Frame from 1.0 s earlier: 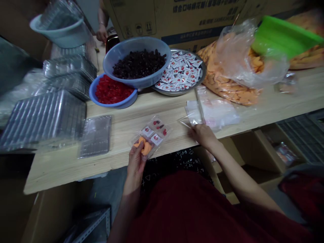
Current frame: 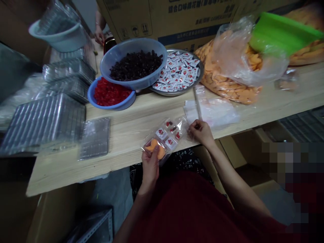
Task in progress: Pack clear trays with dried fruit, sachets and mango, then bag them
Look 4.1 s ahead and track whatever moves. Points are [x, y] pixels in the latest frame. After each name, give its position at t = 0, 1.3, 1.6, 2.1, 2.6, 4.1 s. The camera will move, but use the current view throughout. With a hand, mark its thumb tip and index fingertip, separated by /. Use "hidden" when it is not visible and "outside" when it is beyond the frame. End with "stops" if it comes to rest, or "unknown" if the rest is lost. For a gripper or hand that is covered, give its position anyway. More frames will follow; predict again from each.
clear tray filled with mango, sachets and dried fruit: [163, 140] [169, 141] [169, 137] [175, 142] [177, 139] [185, 148]
small clear plastic bag: [184, 127] [184, 128] [188, 125] [191, 131] [187, 134] [184, 147]
left hand: [159, 145]/[155, 141] [164, 145]/[159, 140] [163, 140]/[159, 138] [172, 147]/[167, 143] [169, 144]/[167, 141] [158, 153]/[158, 145]
right hand: [190, 128]/[192, 130] [189, 125]/[186, 127] [191, 128]/[189, 129] [187, 128]/[184, 126] [173, 141]/[170, 142] [209, 157]/[198, 150]

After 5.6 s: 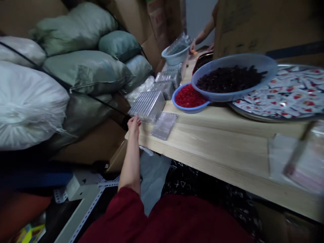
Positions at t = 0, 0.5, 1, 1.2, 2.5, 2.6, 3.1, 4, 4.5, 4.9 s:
clear compartment tray: hidden [138, 118] [127, 119] [176, 135] [215, 152] [215, 150] [221, 150] [223, 149] [219, 150] [214, 148]
dark dried fruit piece: hidden hidden hidden hidden hidden hidden hidden [249, 144] [234, 147] [234, 144]
left hand: [138, 114]/[136, 117] [140, 115]/[140, 117] [134, 123]/[133, 125] [171, 141]/[171, 142] [186, 86]/[187, 85] [197, 78]/[197, 79] [210, 77]/[205, 76] [246, 144]/[243, 143] [234, 148]/[236, 148] [197, 100]/[199, 98]

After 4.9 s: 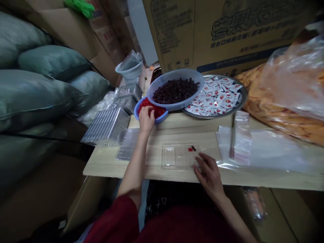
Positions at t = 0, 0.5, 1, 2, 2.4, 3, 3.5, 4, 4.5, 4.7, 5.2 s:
dark dried fruit piece: hidden hidden hidden [182, 106] [197, 155] [197, 154] [195, 154] stops
left hand: [156, 113]/[157, 111] [143, 100]/[145, 99] [165, 100]/[165, 97] [179, 108]/[178, 107] [193, 156]/[197, 158] [178, 136]/[181, 135] [193, 153]/[194, 154] [188, 143]/[187, 142] [162, 97]/[162, 96] [161, 95]/[163, 95] [156, 113]/[151, 112]
right hand: [197, 167]/[196, 160] [196, 166]/[195, 160] [198, 166]/[196, 161] [210, 136]/[205, 131] [213, 159]/[208, 155] [202, 161]/[199, 153] [196, 157]/[195, 154] [195, 153]/[196, 152] [205, 159]/[204, 157] stops

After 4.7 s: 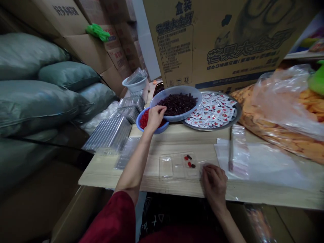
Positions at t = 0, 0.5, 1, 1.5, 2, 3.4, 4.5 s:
left hand: [163, 108]/[165, 108] [157, 123]/[152, 123] [152, 120]/[150, 120] [148, 119]/[146, 118] [152, 124]/[149, 124] [177, 100]/[177, 96] unknown
right hand: [205, 171]/[204, 170] [207, 172]/[206, 170] [207, 174]/[204, 172] [204, 183]/[200, 177] [207, 170]/[203, 165] [216, 176]/[211, 170] [223, 179]/[218, 173]

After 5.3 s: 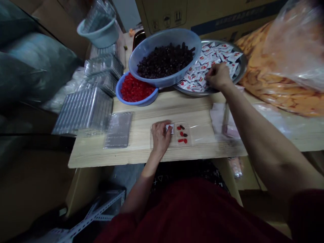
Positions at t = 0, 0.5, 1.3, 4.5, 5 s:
white and red sachet: hidden [194, 105] [159, 132] hidden hidden
left hand: [170, 127]/[170, 124] [175, 123]/[172, 115] [159, 127]/[160, 126] unknown
right hand: [207, 72]/[211, 82] [201, 100]/[207, 100] [187, 130]/[185, 128] outside outside

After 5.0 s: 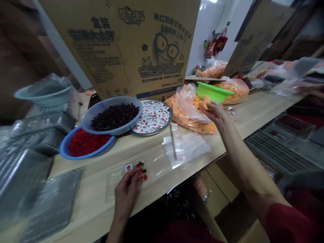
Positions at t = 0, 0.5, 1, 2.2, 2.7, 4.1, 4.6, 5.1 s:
orange mango pieces: [205, 103] [139, 175] [119, 174] [112, 184] [117, 183] [112, 185] stops
left hand: [139, 173]/[139, 171] [142, 183]/[137, 178] [114, 183]/[107, 181] [107, 193]/[110, 189] [111, 188]/[115, 186] [79, 196]/[75, 203] [75, 195]/[74, 202] [74, 195]/[76, 199]
right hand: [204, 103]/[208, 104] [141, 179]/[144, 173] [123, 171]/[130, 167] [125, 176]/[116, 177] [122, 180]/[113, 183] [154, 184]/[154, 179] [150, 185]/[149, 182] [151, 186]/[150, 183]

